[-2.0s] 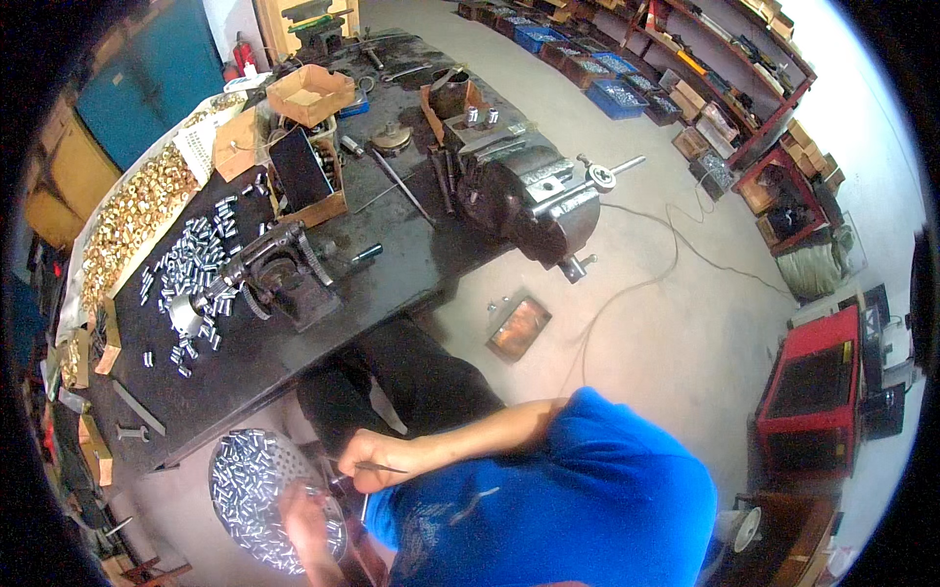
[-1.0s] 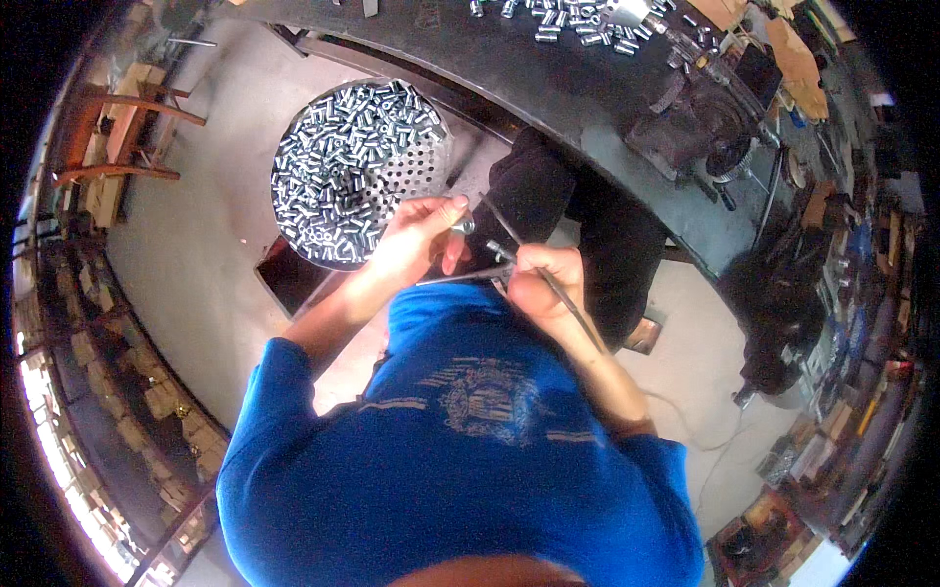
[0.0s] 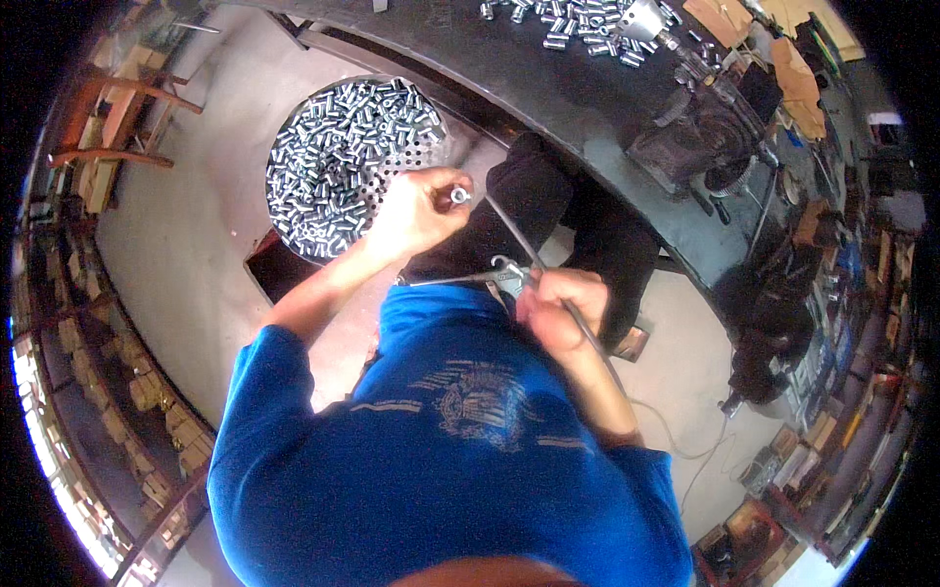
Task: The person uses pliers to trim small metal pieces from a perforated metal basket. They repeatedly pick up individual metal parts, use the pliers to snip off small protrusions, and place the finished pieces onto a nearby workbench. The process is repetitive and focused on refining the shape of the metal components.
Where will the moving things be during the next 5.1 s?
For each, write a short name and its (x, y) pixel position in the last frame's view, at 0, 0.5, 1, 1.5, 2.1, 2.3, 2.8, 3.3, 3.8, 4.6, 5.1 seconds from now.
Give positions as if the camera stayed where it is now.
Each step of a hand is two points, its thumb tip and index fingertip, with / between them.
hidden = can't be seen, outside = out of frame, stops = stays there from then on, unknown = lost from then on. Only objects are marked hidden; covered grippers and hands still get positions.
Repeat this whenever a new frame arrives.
long thin metal file: (555, 289) (536, 286) (569, 287) (551, 302) (544, 296) (545, 299) (539, 284) (537, 285) (534, 284) (545, 302) (575, 304)
short metal plug gauge: (519, 273) (493, 272) hidden hidden hidden hidden (501, 264) (504, 262) (506, 263) (505, 289) hidden
small silver metal sleeve: (460, 195) (482, 226) (541, 78) hidden hidden hidden hidden hidden hidden hidden hidden
small silver metal sleeve: hidden hidden hidden hidden hidden hidden (463, 224) (478, 249) (487, 247) (470, 219) (501, 132)
left hand: (463, 209)/(468, 192) (475, 236)/(486, 211) (536, 81)/(546, 66) (404, 98)/(409, 84) (368, 172)/(378, 161) (371, 175)/(379, 165) (458, 236)/(469, 221) (473, 263)/(490, 243) (496, 255)/(498, 251) (465, 226)/(479, 213) (500, 139)/(508, 124)
right hand: (532, 294)/(551, 314) (509, 297)/(529, 305) (549, 299)/(563, 313) (527, 310)/(546, 323) (517, 305)/(542, 318) (516, 306)/(539, 318) (510, 297)/(538, 302) (501, 300)/(533, 296) (498, 290)/(527, 298) (517, 318)/(538, 326) (549, 311)/(563, 325)

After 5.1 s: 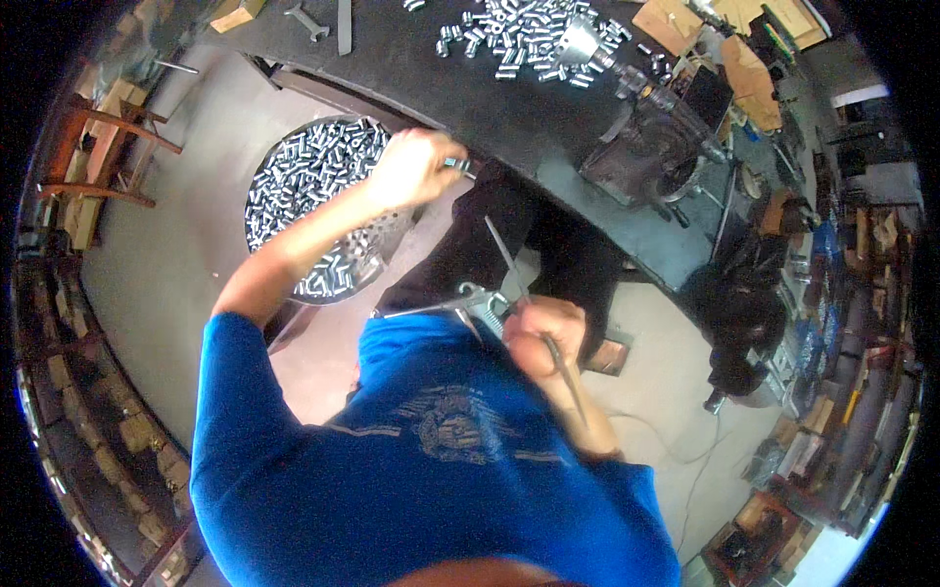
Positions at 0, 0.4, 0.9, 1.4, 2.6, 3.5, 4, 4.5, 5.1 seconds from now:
long thin metal file: (538, 320) (530, 324) (506, 318) (369, 512) (518, 330) (496, 319) (501, 312) (498, 309) (536, 335)
short metal plug gauge: hidden hidden hidden hidden (482, 315) (467, 301) (477, 289) (470, 288) (519, 306)
small silver metal sleeve: (457, 164) (485, 13) hidden hidden hidden hidden hidden hidden hidden
small silver metal sleeve: hidden hidden hidden hidden (428, 254) (454, 293) (458, 274) (456, 280) (384, 291)
left hand: (456, 171)/(463, 155) (510, 19)/(506, 13) (327, 225)/(326, 219) (323, 227)/(317, 225) (420, 259)/(430, 243) (455, 283)/(461, 284) (447, 257)/(461, 269) (455, 268)/(453, 283) (387, 297)/(388, 288)
right hand: (513, 329)/(528, 341) (505, 334)/(526, 343) (477, 335)/(505, 339) (432, 502)/(504, 463) (482, 346)/(522, 338) (465, 329)/(496, 330) (465, 327)/(503, 321) (463, 320)/(490, 319) (512, 328)/(534, 336)

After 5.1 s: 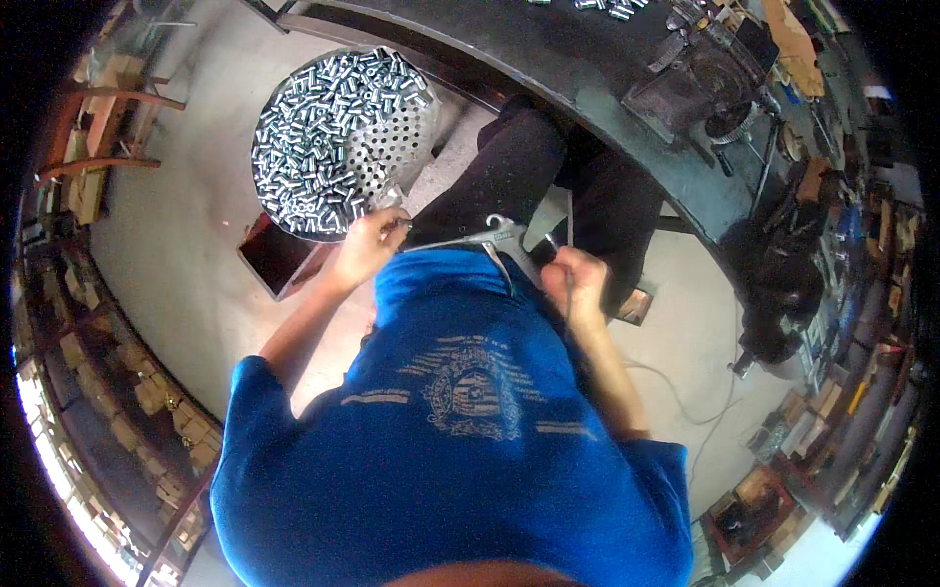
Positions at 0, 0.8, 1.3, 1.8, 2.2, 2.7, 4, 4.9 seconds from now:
long thin metal file: (568, 274) (559, 303) (554, 304) (552, 303) (551, 301) (550, 301) (564, 249) (576, 231)
short metal plug gauge: (551, 242) hidden hidden hidden hidden hidden (533, 214) (537, 208)
silver air blow gun: (505, 236) (535, 324) (520, 309) (514, 305) (513, 305) (513, 305) (503, 232) (503, 232)
small silver metal sleeve: (404, 223) (486, 226) (427, 201) (432, 208) (432, 213) (427, 207) (537, 161) (485, 144)
left hand: (407, 229)/(409, 220) (488, 204)/(488, 223) (426, 185)/(432, 197) (435, 192)/(439, 207) (438, 197)/(438, 211) (431, 190)/(433, 205) (518, 153)/(543, 146) (468, 128)/(490, 128)
right hand: (543, 266)/(566, 276) (540, 313)/(552, 319) (535, 317)/(550, 325) (528, 317)/(546, 320) (531, 315)/(546, 318) (532, 312)/(548, 318) (529, 234)/(547, 258) (540, 233)/(560, 251)

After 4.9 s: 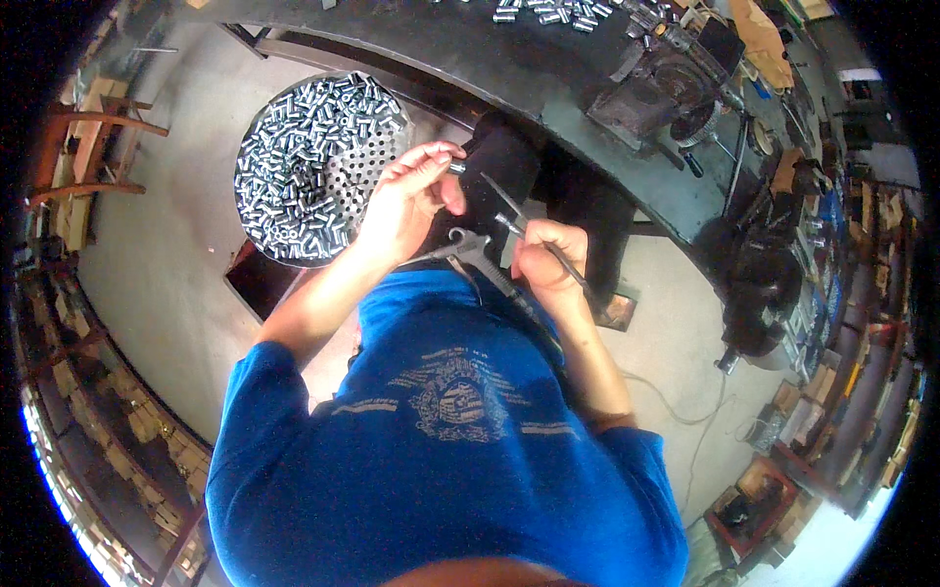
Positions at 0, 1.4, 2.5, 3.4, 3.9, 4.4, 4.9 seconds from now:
long thin metal file: (548, 245) (578, 259) (535, 265) (556, 281) (583, 264) (562, 240) (551, 236)
short metal plug gauge: (510, 225) (545, 244) (507, 239) (505, 265) (549, 245) (526, 213) (513, 224)
small silver metal sleeve: (457, 166) hidden (492, 226) (466, 192) (489, 93) hidden hidden
left hand: (439, 152)/(461, 150) (332, 297)/(345, 294) (495, 220)/(482, 238) (452, 198)/(465, 176) (488, 102)/(494, 79) (503, 113)/(517, 108) (497, 212)/(508, 217)
right hand: (513, 249)/(535, 265) (559, 262)/(570, 280) (493, 280)/(532, 275) (523, 296)/(553, 306) (549, 274)/(577, 290) (529, 238)/(547, 255) (523, 232)/(537, 254)

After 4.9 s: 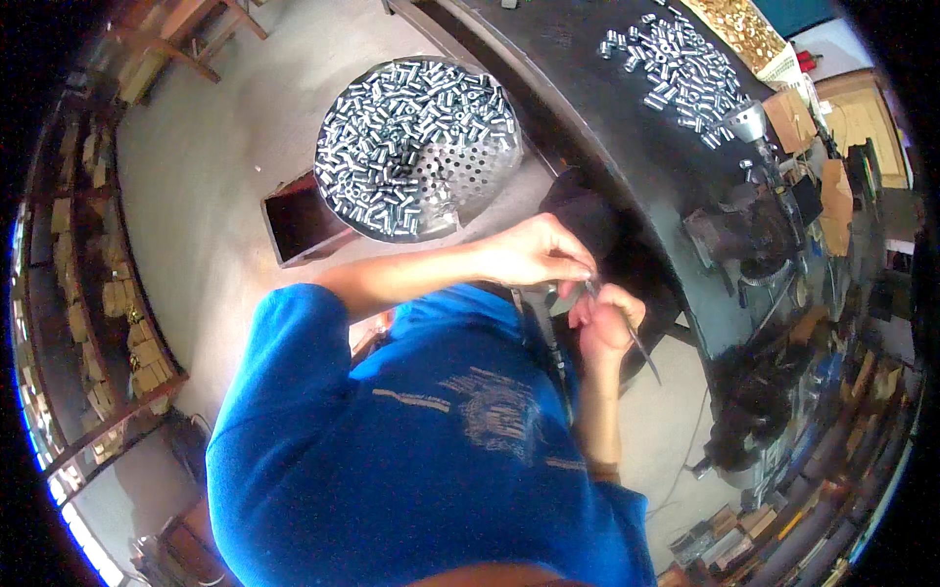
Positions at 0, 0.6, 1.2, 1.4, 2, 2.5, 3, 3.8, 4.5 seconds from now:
long thin metal file: (618, 311) (604, 312) (595, 325) (600, 330) (586, 322) (588, 325) (587, 325) (590, 358) (631, 350)
short metal plug gauge: (590, 288) (582, 290) (570, 296) (577, 297) (573, 290) (574, 292) (572, 292) (558, 330) (612, 316)
small silver metal sleeve: hidden hidden (527, 273) (537, 271) (554, 272) (556, 269) (562, 279) (534, 240) (675, 105)
left hand: (587, 273)/(591, 280) (411, 183)/(411, 177) (525, 253)/(532, 268) (538, 245)/(535, 273) (555, 279)/(563, 273) (559, 247)/(552, 274) (566, 273)/(564, 281) (526, 244)/(543, 235) (678, 114)/(668, 102)
right hand: (596, 298)/(600, 322) (584, 310)/(590, 330) (576, 335)/(589, 336) (577, 337)/(590, 338) (557, 326)/(578, 331) (560, 331)/(573, 329) (558, 317)/(558, 321) (560, 360)/(584, 372) (610, 341)/(619, 358)

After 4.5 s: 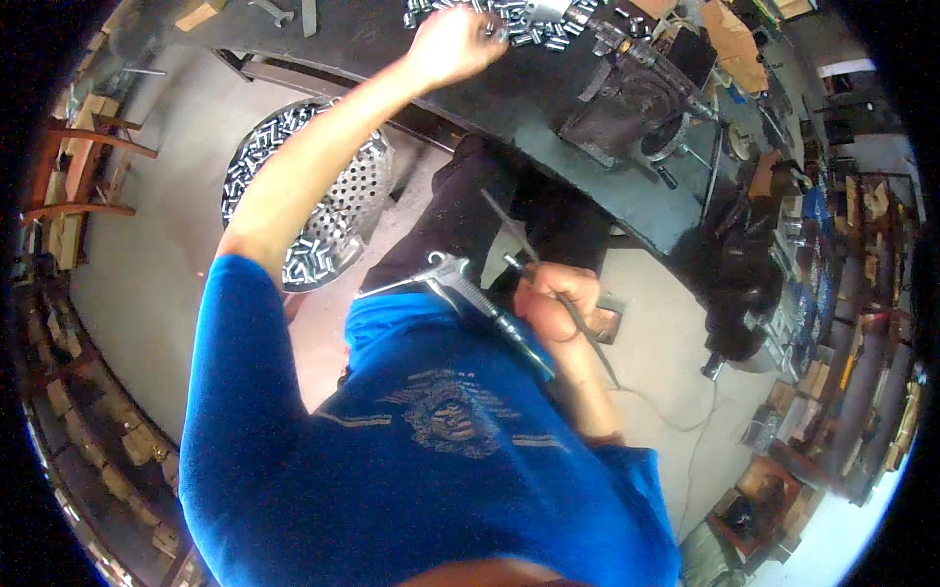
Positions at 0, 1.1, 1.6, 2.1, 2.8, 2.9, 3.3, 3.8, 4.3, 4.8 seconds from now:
long thin metal file: (554, 289) (528, 265) (522, 273) (500, 285) (487, 298) (487, 297) (498, 280) (503, 281) (515, 310) (488, 268)
short metal plug gauge: (517, 266) (492, 255) (490, 263) (463, 274) (454, 278) (455, 278) (461, 265) (470, 261) (472, 299) (447, 250)
small silver metal sleeve: hidden hidden hidden (381, 221) (440, 270) (441, 269) (439, 256) (448, 246) (423, 212) (446, 85)
left hand: (501, 39)/(488, 33) (466, 238)/(489, 248) (316, 212)/(326, 196) (384, 234)/(391, 218) (432, 276)/(445, 262) (437, 271)/(447, 263) (447, 265)/(457, 255) (454, 256)/(461, 246) (419, 219)/(427, 204) (443, 242)/(458, 224)
right hand: (526, 291)/(545, 303) (507, 271)/(520, 290) (500, 282)/(518, 297) (467, 295)/(500, 300) (454, 324)/(493, 302) (452, 316)/(492, 303) (462, 287)/(470, 299) (471, 288)/(490, 302) (481, 333)/(520, 334) (456, 274)/(479, 280)

